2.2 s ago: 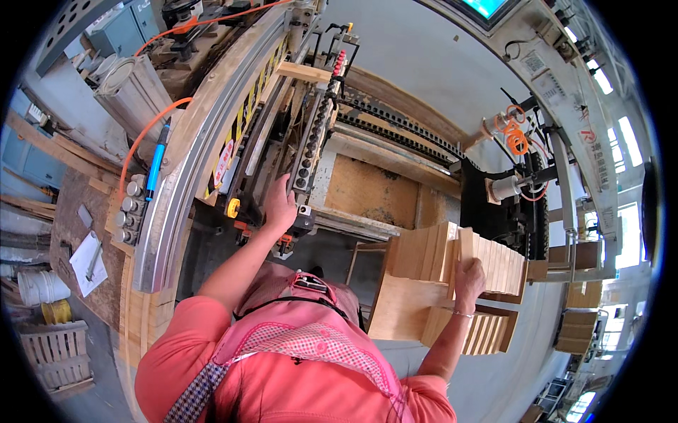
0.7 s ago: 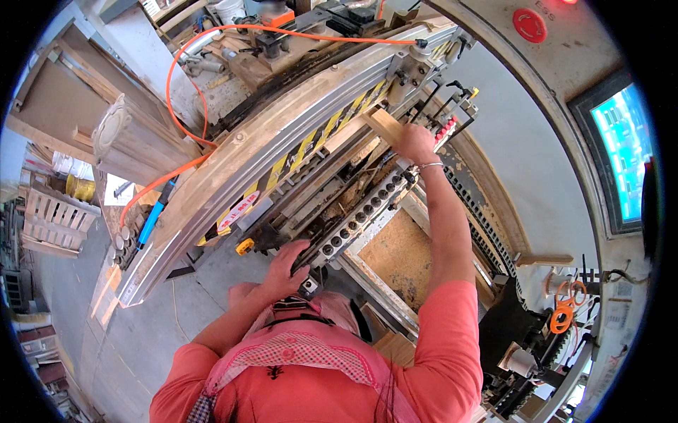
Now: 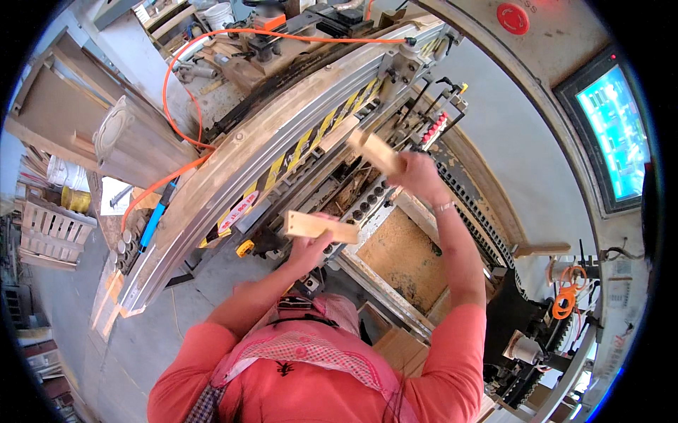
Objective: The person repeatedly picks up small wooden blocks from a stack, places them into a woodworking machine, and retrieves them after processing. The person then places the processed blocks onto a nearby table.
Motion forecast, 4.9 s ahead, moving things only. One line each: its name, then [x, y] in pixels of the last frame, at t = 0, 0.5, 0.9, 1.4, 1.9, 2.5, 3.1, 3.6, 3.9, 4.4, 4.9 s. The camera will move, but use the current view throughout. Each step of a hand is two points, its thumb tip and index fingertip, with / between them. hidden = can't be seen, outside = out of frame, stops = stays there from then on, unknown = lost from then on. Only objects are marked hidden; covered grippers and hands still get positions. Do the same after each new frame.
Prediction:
small wooden block: [321, 227] [311, 245] stops
small wooden block: [378, 153] [379, 128] [378, 127] [374, 124] stops
left hand: [331, 233]/[331, 220] [314, 252]/[317, 239] [313, 251]/[318, 239] [313, 250]/[317, 238] [314, 250]/[318, 238] [313, 251]/[318, 241] [314, 251]/[318, 239] [313, 252]/[318, 240] [313, 252]/[318, 240] stops
right hand: [392, 184]/[398, 170] [384, 145]/[394, 139] [381, 141]/[395, 138] [378, 138]/[390, 133] [379, 142]/[393, 135] [380, 138]/[389, 134] stops

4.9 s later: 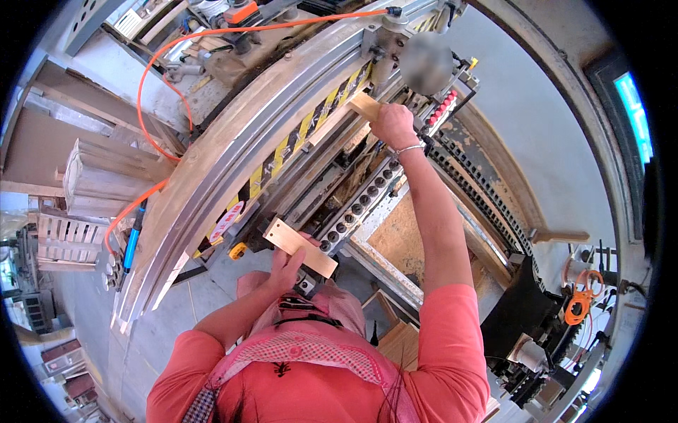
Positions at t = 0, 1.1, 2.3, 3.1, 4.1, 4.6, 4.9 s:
small wooden block: [301, 249] [309, 247] [306, 246] [305, 247] [304, 249] [268, 264] [212, 289]
left hand: [303, 251]/[307, 237] [312, 247]/[320, 244] [308, 248]/[314, 240] [307, 248]/[312, 239] [307, 250]/[313, 241] [268, 266]/[271, 251] [197, 290]/[199, 281]
right hand: [379, 123]/[384, 119] [379, 124]/[392, 116] [378, 124]/[387, 119] [384, 120]/[397, 113] [382, 117]/[394, 111] [383, 114]/[400, 108] [388, 113]/[403, 105]

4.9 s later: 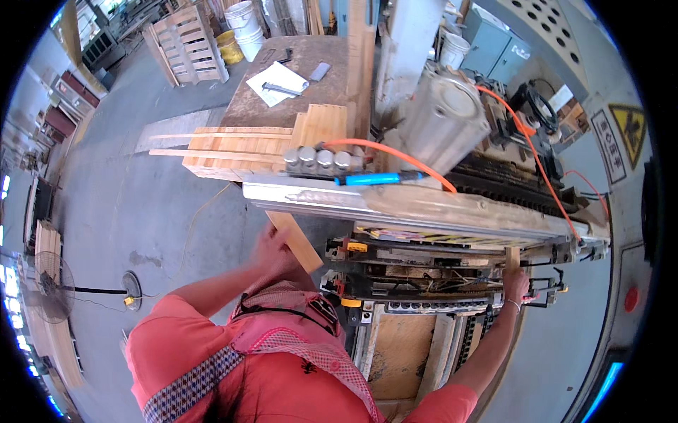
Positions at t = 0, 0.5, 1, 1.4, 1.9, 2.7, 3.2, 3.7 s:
small wooden block: [295, 239] [294, 138] [307, 136] hidden hidden hidden hidden hidden
small wooden block: [513, 261] [510, 277] [510, 277] [510, 277] [510, 277] [510, 277] hidden hidden
small wooden block: hidden hidden hidden hidden outside [452, 392] [511, 265] [509, 263]
left hand: [285, 227]/[290, 221] [290, 135]/[294, 133] [302, 137]/[305, 136] [295, 130]/[296, 126] [285, 207]/[289, 204] [340, 260]/[348, 260] [383, 308]/[389, 309] [398, 310]/[405, 310]
right hand: [506, 270]/[516, 274] [471, 307]/[484, 299] [404, 368]/[416, 365] [372, 393]/[381, 396] outside [433, 402]/[444, 406] [505, 280]/[513, 283] [505, 278]/[511, 280]

